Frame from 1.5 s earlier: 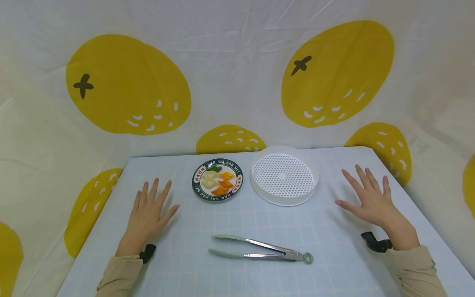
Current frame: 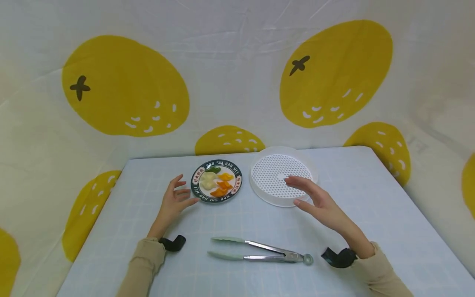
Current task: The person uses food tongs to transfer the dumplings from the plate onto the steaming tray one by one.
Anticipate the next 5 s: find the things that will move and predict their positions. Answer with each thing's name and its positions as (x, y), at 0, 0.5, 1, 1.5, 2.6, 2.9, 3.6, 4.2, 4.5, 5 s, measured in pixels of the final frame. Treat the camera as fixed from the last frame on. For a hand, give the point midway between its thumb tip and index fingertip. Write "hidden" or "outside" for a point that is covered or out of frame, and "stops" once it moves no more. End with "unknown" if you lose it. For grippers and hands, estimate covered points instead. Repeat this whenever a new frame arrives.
metal tongs with green tips: (261, 252) (261, 252) (261, 252) (261, 252) (261, 251) (261, 246) (260, 197) stops
left hand: (187, 188) (193, 192) (194, 189) stops
right hand: (292, 191) (265, 216) (251, 238) (249, 254) (247, 255) (250, 250) (252, 199) (249, 196) stops

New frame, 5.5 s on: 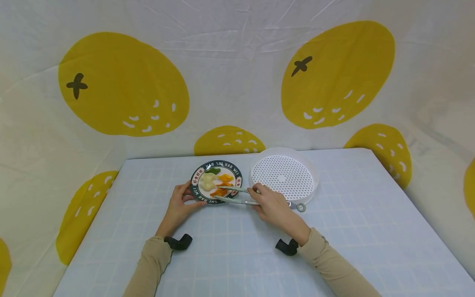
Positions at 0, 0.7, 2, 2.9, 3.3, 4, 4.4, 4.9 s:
metal tongs with green tips: (258, 198) (257, 200) (257, 198) (283, 184) (301, 177) (314, 175) stops
orange dumpling: (219, 193) (217, 193) (219, 193) (244, 170) (266, 161) (284, 163) stops
right hand: (249, 201) (247, 202) (245, 202) (273, 185) (295, 177) (309, 176) stops

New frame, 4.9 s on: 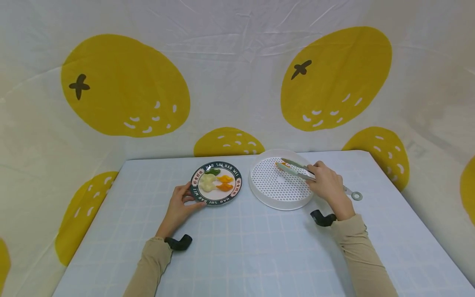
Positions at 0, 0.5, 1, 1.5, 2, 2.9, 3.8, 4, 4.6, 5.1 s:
metal tongs with green tips: (315, 176) (304, 174) (285, 172) (266, 184) (260, 189) (260, 189) (285, 175) (296, 173) (305, 179) (305, 180)
orange dumpling: (225, 187) (225, 187) (225, 187) (225, 187) (225, 187) (225, 185) (247, 165) (257, 162) (270, 170) (270, 171)
right hand: (309, 175) (295, 172) (275, 172) (256, 186) (251, 191) (250, 191) (276, 176) (285, 174) (296, 180) (297, 181)

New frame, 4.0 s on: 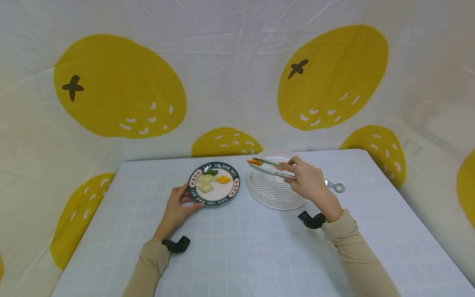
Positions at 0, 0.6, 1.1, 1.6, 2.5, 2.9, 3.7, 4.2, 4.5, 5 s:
metal tongs with green tips: (294, 173) (303, 178) (303, 180) (303, 174) (265, 173) (255, 182) (256, 185) (257, 182) (260, 180) (280, 176)
orange dumpling: (255, 163) (268, 170) stops
yellow dumpling: (222, 179) (222, 179) (222, 179) (222, 179) (222, 179) (222, 179) (222, 180) (223, 177) (225, 173) (242, 168)
right hand: (283, 174) (294, 180) (295, 181) (294, 176) (256, 175) (247, 183) (247, 187) (248, 185) (252, 182) (270, 178)

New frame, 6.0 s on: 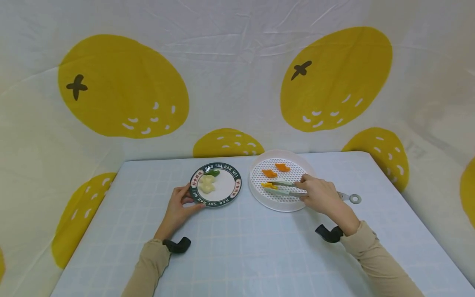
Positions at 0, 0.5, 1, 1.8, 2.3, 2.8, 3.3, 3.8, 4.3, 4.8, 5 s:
metal tongs with green tips: (307, 191) (309, 191) (308, 189) (270, 175) (252, 172) (246, 173) (243, 174) (247, 172) (262, 167) (292, 164) (306, 164)
green dumpling: (213, 173) (213, 173) (213, 173) (213, 173) (213, 173) (213, 173) (213, 171) (216, 170) (230, 162) (255, 155) (269, 156)
right hand: (299, 192) (299, 192) (298, 189) (262, 178) (244, 173) (238, 175) (236, 175) (238, 175) (254, 169) (284, 164) (299, 165)

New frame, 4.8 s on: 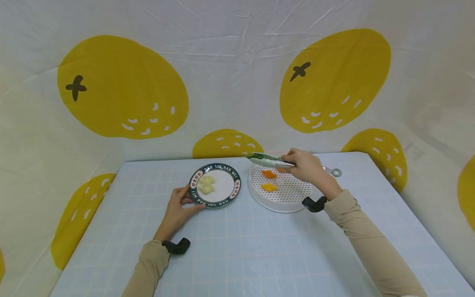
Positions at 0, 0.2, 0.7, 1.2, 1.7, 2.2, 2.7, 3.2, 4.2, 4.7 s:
metal tongs with green tips: (291, 164) (306, 165) (336, 174) (334, 181) (331, 182) (336, 178) (325, 172) (296, 165) (242, 173) (239, 178)
green dumpling: (255, 156) (268, 157) (294, 163) (294, 173) (293, 174) stops
right hand: (284, 165) (298, 166) (326, 174) (324, 183) (322, 183) (326, 179) (315, 172) (288, 165) (235, 172) (231, 180)

